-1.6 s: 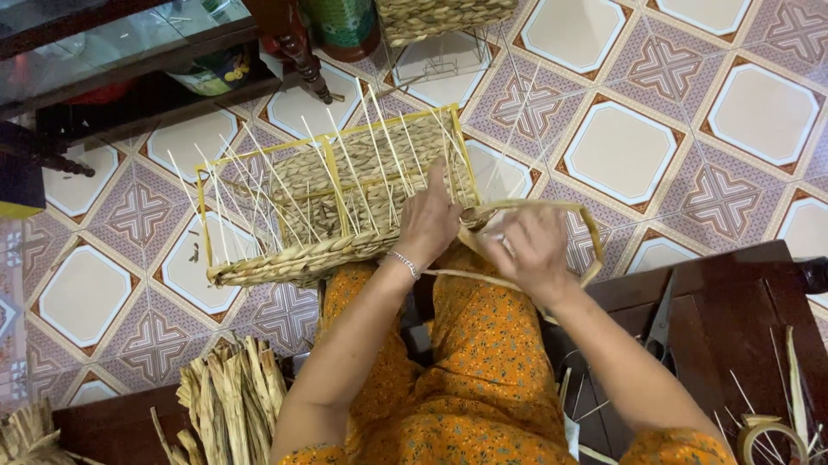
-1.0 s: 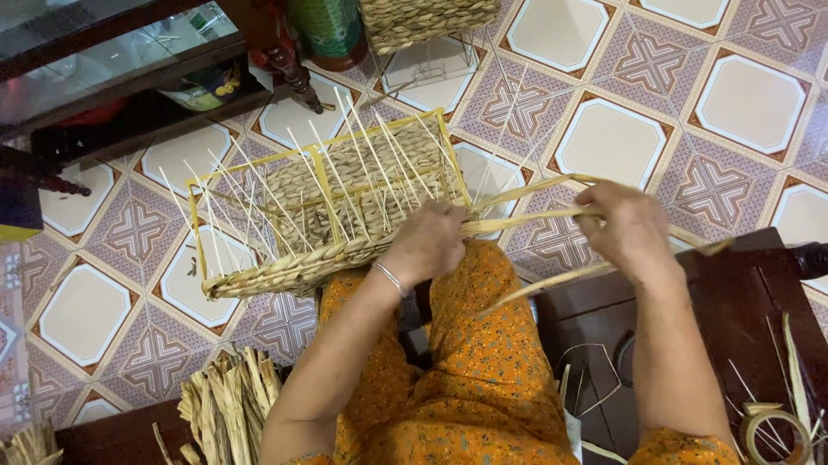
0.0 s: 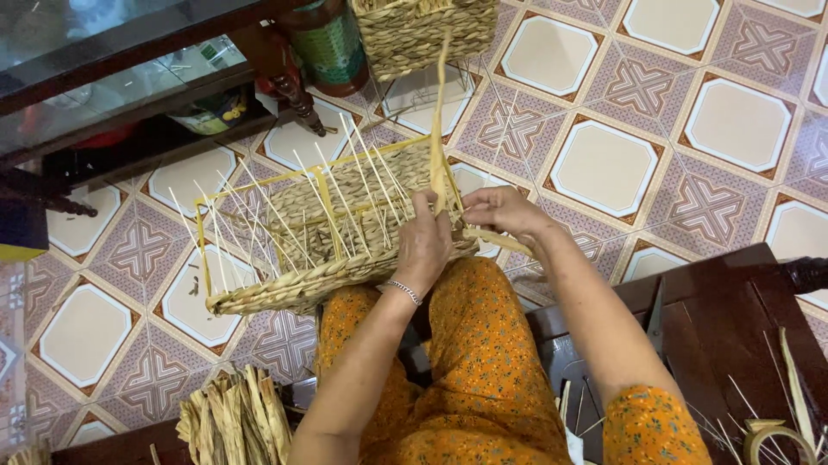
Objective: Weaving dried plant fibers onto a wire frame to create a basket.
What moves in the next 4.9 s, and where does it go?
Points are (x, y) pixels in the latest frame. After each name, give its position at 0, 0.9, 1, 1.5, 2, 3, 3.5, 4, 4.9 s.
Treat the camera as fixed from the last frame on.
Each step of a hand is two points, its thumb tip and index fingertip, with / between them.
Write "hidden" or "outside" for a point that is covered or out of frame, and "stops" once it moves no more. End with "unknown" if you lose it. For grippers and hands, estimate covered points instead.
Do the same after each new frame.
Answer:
yellow wire basket frame, partly woven: (331, 226) (336, 223) (333, 221) (337, 219) (338, 223) (338, 152) (384, 196) (376, 211) (387, 209)
long pale dried fiber strand: (439, 129) (422, 119) (420, 127) (447, 172) (570, 235) (412, 252) (448, 366) (452, 377) (507, 369)
darker dried fiber strand: (505, 240) (514, 260) (509, 255) (511, 264) (511, 264) (445, 303) (401, 329) (397, 352) (348, 348)
left hand: (443, 213)/(435, 201) (474, 253)/(461, 241) (467, 260)/(457, 226) (453, 237)/(465, 234) (484, 216)/(461, 236) (234, 221)/(249, 236) (298, 288)/(295, 281) (329, 319)/(309, 287) (323, 300)/(338, 297)
right hand: (466, 218)/(461, 208) (467, 203)/(458, 191) (475, 208)/(465, 199) (487, 205)/(480, 209) (616, 226)/(603, 225) (467, 174)/(459, 170) (503, 244)/(501, 220) (503, 274)/(516, 260) (360, 385)/(357, 373)

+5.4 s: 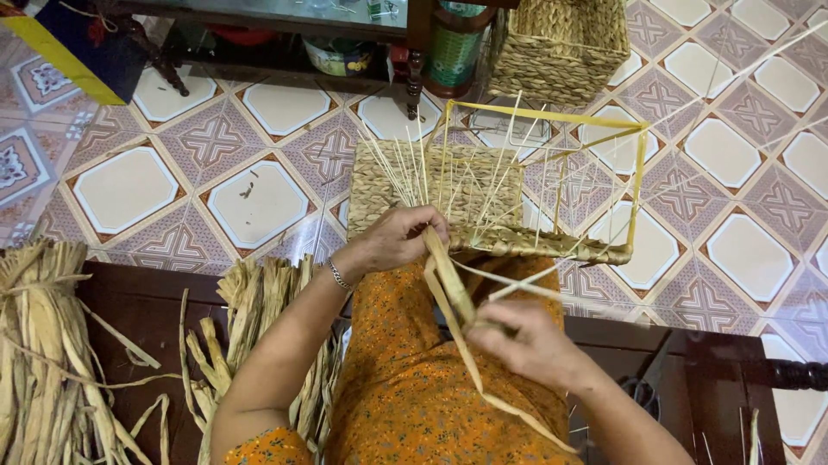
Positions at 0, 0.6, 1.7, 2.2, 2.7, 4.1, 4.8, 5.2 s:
yellow wire basket frame, partly woven: (538, 185) (538, 185) (538, 193) (539, 194) (540, 198) (535, 193) (539, 202) (535, 205)
long pale dried fiber strand: (474, 377) (465, 380) (470, 390) (469, 392) (470, 394) (465, 392) (462, 396) (458, 398)
darker dried fiber strand: (459, 294) (531, 229) (499, 249) (489, 279) (504, 283) stops
long thin white stick: hidden hidden hidden (491, 117) (483, 132) (552, 199) (437, 141) (490, 212)
left hand: (442, 237)/(443, 242) (460, 263)/(457, 241) (462, 238)/(450, 237) (459, 228)/(463, 226) (467, 241)/(470, 176) (455, 242)/(443, 239) (447, 258)/(446, 263) (444, 254)/(447, 245)
right hand: (477, 335)/(470, 333) (569, 223)/(578, 224) (501, 259)/(514, 266) (484, 273)/(494, 273) (509, 252)/(516, 251) (487, 249)/(488, 249) (504, 253)/(500, 259) (537, 257)/(534, 266)

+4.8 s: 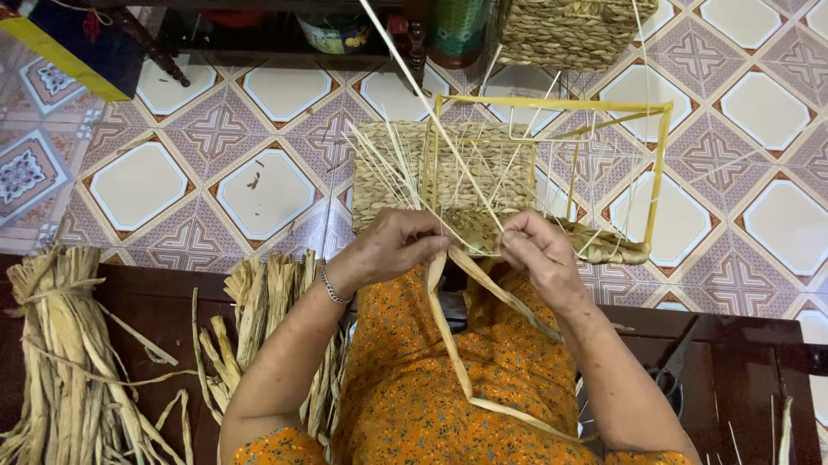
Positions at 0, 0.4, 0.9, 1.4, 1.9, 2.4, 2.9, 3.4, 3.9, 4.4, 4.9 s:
long pale dried fiber strand: (467, 390) (463, 392) (466, 395) (466, 395) (466, 395) (466, 395) (459, 301) (512, 253) (589, 251) (603, 232) (598, 251)
darker dried fiber strand: (502, 294) (502, 294) (502, 294) (502, 294) (502, 294) (502, 294) (502, 294) (497, 292) (526, 331) (536, 330) (535, 339)
long thin white stick: (433, 119) (493, 194) (574, 117) (449, 129) (487, 100) (527, 93) (539, 93) (519, 87) (510, 259) (545, 236) (541, 264)
left hand: (449, 245)/(448, 250) (445, 241)/(449, 231) (456, 235)/(458, 220) (468, 245)/(464, 244) (477, 244)/(462, 239) (479, 244)/(475, 240) (480, 237)/(478, 238) (467, 274)/(484, 252) (479, 266)/(467, 254) (456, 241)/(466, 226) (456, 255)/(441, 255)
right hand: (509, 237)/(506, 243) (546, 240)/(543, 250) (506, 221)/(493, 222) (494, 188)/(491, 171) (496, 241)/(506, 222) (496, 234)/(496, 214) (455, 320)/(455, 298) (514, 247)/(523, 243) (529, 244)/(571, 242) (614, 238)/(639, 241) (634, 255)/(647, 253)

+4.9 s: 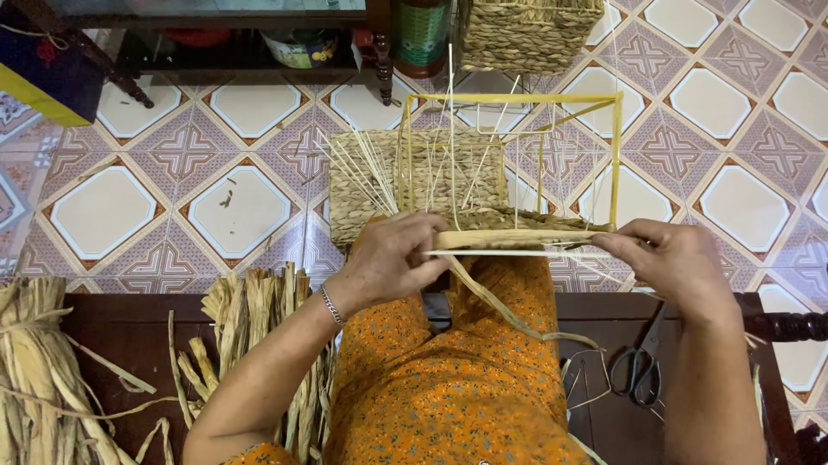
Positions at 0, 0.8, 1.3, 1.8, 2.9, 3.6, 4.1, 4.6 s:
long pale dried fiber strand: (569, 238) (556, 295) (507, 275) (501, 250) (489, 254) (530, 310) (553, 295) (527, 288)
darker dried fiber strand: (507, 314) (515, 315) (505, 297) (495, 280) hidden (662, 259) (559, 244) (575, 248)
long thin white stick: (517, 254) (481, 112) (437, 368) (412, 365) (501, 79) stops
left hand: (437, 252)/(422, 253) (466, 268)/(447, 245) (453, 254)/(443, 254) (446, 256)/(436, 258) (460, 234)/(454, 230) (488, 267)/(476, 255) (469, 244)/(474, 247) (471, 244)/(477, 249)
right hand: (605, 242)/(617, 238) (599, 307)/(607, 308) (470, 271)/(479, 246) (466, 243)/(491, 243) (498, 247)/(506, 237) (510, 235)/(541, 229) (559, 240)/(563, 236) (517, 248)/(530, 229)

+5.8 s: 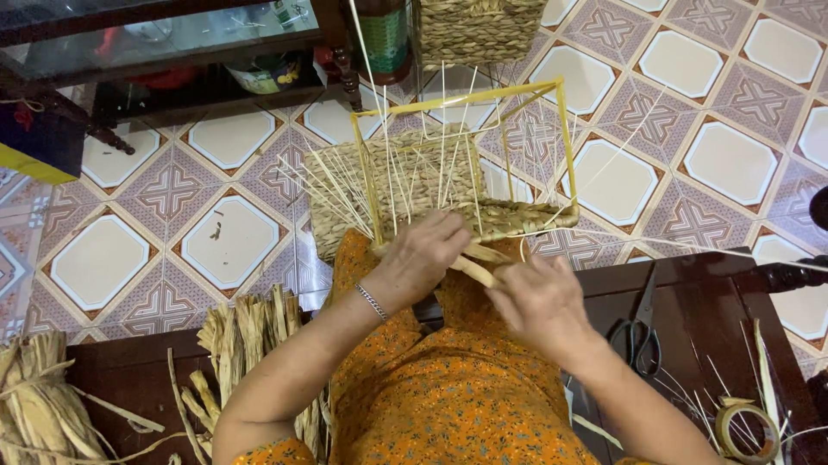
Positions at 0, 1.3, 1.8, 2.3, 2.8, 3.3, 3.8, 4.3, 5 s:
yellow wire basket frame, partly woven: (466, 168) (465, 174) (466, 174) (466, 175) (469, 173) (436, 168) (479, 186) (439, 212) (439, 212)
black scissors: (638, 331) (638, 331) (638, 331) (638, 331) (638, 331) (638, 331) (651, 337) (743, 328) (298, 183)
long pale dried fiber strand: (485, 274) (474, 174) (489, 229) (502, 216) (573, 321) (535, 320) stops
darker dried fiber strand: (489, 253) (504, 275) (477, 261) (487, 266) (500, 271) (475, 286) stops
long thin white stick: (375, 90) (375, 90) (375, 90) (375, 90) (375, 90) (375, 90) (415, 74) (364, 47) (326, 2)
left hand: (450, 232)/(460, 231) (486, 282)/(468, 231) (454, 243)/(470, 235) (471, 251)/(478, 235) (450, 235)/(454, 225) (348, 177)/(333, 142) (392, 138)/(386, 106) (393, 96)/(385, 90) (392, 94)/(383, 96)
right hand: (492, 289)/(503, 279) (492, 206)/(487, 192) (507, 268)/(515, 274) (510, 254)/(512, 240) (590, 309)/(572, 305) (619, 320)/(626, 320) (630, 355)/(661, 346) (773, 300)/(772, 287) (495, 210)/(506, 163)

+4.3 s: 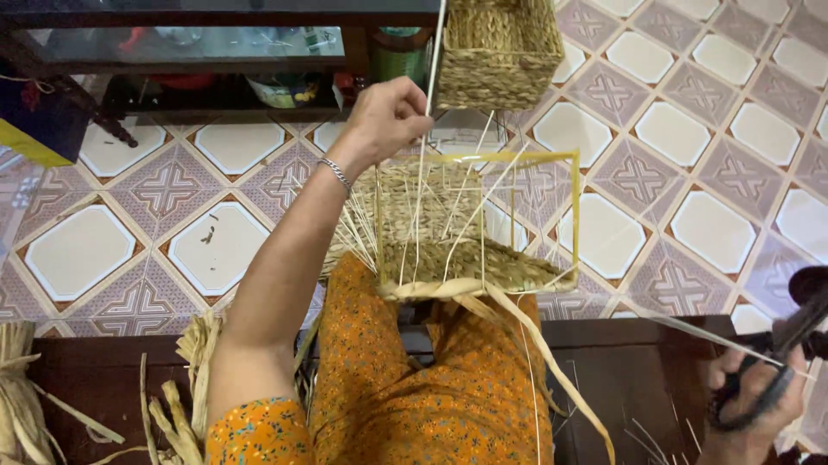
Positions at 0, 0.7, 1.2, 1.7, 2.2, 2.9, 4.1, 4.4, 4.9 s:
black scissors: (766, 364) (417, 183) (400, 167) (423, 186) (572, 156) (784, 341) (619, 419) (658, 394) (658, 394)
long pale dried fiber strand: (554, 364) (554, 364) (554, 364) (554, 364) (554, 364) (543, 357) (559, 331) (537, 315) (610, 306)
darker dried fiber strand: (492, 316) (492, 316) (492, 316) (492, 316) (492, 316) (497, 317) (529, 369) (541, 379) (538, 381)
long thin white stick: (433, 71) (410, 27) (434, 24) (390, 16) (580, 148) (774, 330) hidden hidden hidden
left hand: (428, 117)/(421, 110) (428, 115)/(419, 116) (439, 119)/(430, 118) (423, 94)/(416, 97) (492, 245)/(486, 253) (449, 291)/(455, 278) (470, 291)/(466, 291) (474, 273)/(466, 277) (481, 273)/(491, 260)
right hand: (756, 353)/(755, 341) (513, 236)/(525, 194) (487, 219)/(502, 170) (497, 228)/(504, 189) (543, 208)/(569, 171) (806, 345)/(807, 353) (608, 388)/(629, 379) (553, 326)/(556, 299) (530, 299)/(524, 282)

